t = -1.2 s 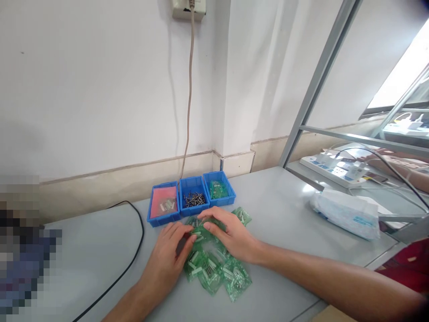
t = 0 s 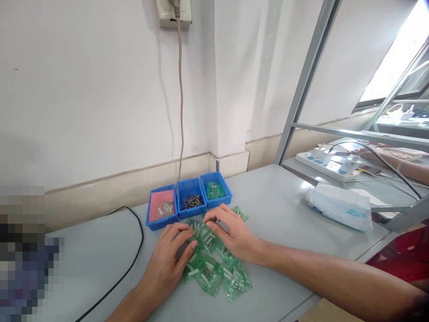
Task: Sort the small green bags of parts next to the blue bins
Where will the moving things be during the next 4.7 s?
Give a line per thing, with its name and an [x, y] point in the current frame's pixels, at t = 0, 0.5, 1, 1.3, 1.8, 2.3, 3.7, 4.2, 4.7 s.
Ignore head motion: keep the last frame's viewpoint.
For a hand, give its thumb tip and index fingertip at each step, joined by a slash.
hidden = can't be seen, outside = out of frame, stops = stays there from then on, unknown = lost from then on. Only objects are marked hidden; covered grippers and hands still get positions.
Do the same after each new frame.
small green bag of white parts: [200, 232] [199, 238] [198, 239] [198, 240] [198, 237] [199, 237] [202, 239] stops
left hand: [193, 243]/[197, 239] [192, 243]/[193, 248] [189, 239]/[188, 251] [190, 240]/[185, 256] [186, 237]/[191, 239] [187, 237]/[187, 248] [190, 240]/[192, 241] stops
right hand: [209, 222]/[205, 226] [206, 230]/[204, 232] [209, 229]/[199, 233] [208, 230]/[200, 232] [211, 229]/[201, 234] [211, 233]/[201, 230] [213, 234]/[204, 233] stops

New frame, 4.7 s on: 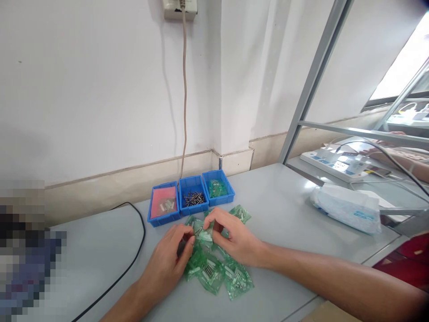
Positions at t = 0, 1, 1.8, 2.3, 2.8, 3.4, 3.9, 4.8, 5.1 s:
left hand: [193, 238]/[195, 239] [194, 239]/[196, 243] stops

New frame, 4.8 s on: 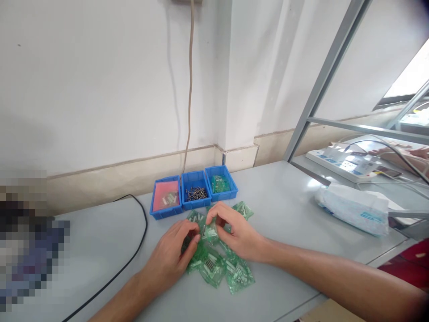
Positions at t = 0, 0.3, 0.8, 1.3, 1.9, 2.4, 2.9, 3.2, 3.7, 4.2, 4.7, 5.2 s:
small green bag of white parts: [209, 233] [209, 233] [209, 237] [209, 237] [209, 237] [209, 237] [207, 238] [206, 238] [201, 233] [199, 230] [198, 228] [196, 226]
left hand: [197, 237]/[199, 238] [197, 237]/[199, 239] [198, 237]/[200, 241] [197, 237]/[200, 241] [198, 239]/[199, 242] [201, 242]/[199, 240] [203, 244]/[200, 239] [202, 243]/[200, 239] [201, 243]/[200, 239] [197, 236]/[194, 242] [196, 237]/[194, 243] [193, 232]/[190, 240]
right hand: [219, 227]/[210, 227] [219, 228]/[210, 228] [218, 230]/[207, 232] [217, 231]/[208, 232] [217, 233]/[208, 231] [216, 237]/[209, 231] [216, 240]/[206, 233] [214, 236]/[206, 232] [209, 229]/[219, 238] [208, 230]/[210, 233] [207, 230]/[209, 233] [209, 227]/[215, 231]

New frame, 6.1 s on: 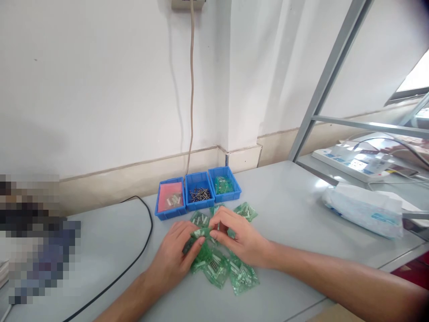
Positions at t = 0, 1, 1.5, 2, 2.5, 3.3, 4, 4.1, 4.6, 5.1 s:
small green bag of white parts: [200, 233] [202, 233] [205, 227] [205, 233] [206, 229] [204, 230] [206, 229] [206, 230] [210, 228] [208, 226]
left hand: [201, 238]/[203, 238] [201, 238]/[203, 239] [192, 236]/[197, 218] [200, 237]/[206, 231] [196, 234]/[201, 217] [201, 237]/[197, 247] [199, 242]/[198, 250] [198, 241]/[200, 245] [199, 242]/[211, 237] [196, 234]/[203, 218]
right hand: [214, 232]/[215, 235] [213, 234]/[211, 233] [217, 227]/[215, 222] [211, 234]/[208, 234] [214, 230]/[213, 225] [209, 236]/[213, 236] [217, 225]/[215, 229] [217, 224]/[213, 229] [214, 218]/[216, 229] [212, 229]/[227, 241]

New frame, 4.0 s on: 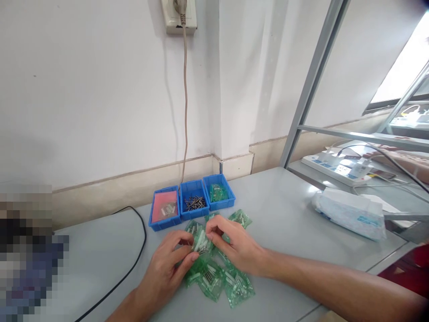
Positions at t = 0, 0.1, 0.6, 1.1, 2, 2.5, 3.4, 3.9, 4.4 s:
small green bag of white parts: [200, 239] [200, 239] [204, 237] [203, 236] [193, 230] [219, 188] [217, 191] stops
left hand: [193, 252]/[192, 261] [192, 252]/[194, 256] [193, 253]/[205, 247] [190, 244]/[197, 228] [187, 241]/[185, 221] [207, 265]/[205, 242] [197, 244]/[197, 230] [196, 244]/[199, 239] [188, 237]/[191, 238]
right hand: [211, 234]/[210, 238] [211, 233]/[207, 238] [208, 227]/[210, 238] [206, 239]/[221, 250] [209, 235]/[201, 239] [226, 195]/[221, 193] [206, 240]/[205, 236] [207, 242]/[206, 238] [207, 242]/[208, 246]

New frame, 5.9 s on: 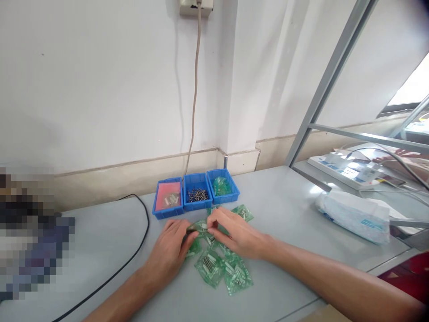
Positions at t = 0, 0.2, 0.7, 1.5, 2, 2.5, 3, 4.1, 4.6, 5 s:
left hand: [196, 232]/[191, 241] [197, 233]/[191, 241] [187, 231]/[197, 219] [191, 229]/[190, 240] [189, 228]/[195, 218] [189, 228]/[196, 219] [191, 229]/[198, 221] [194, 232]/[200, 223] [197, 235]/[203, 228] [197, 235]/[203, 228]
right hand: [211, 230]/[212, 232] [213, 227]/[210, 233] [216, 222]/[204, 221] [212, 223]/[207, 223] [214, 221]/[207, 211] [215, 220]/[209, 217] [214, 222]/[209, 223] [213, 223]/[209, 224] [212, 227]/[207, 227] [212, 228]/[207, 227]

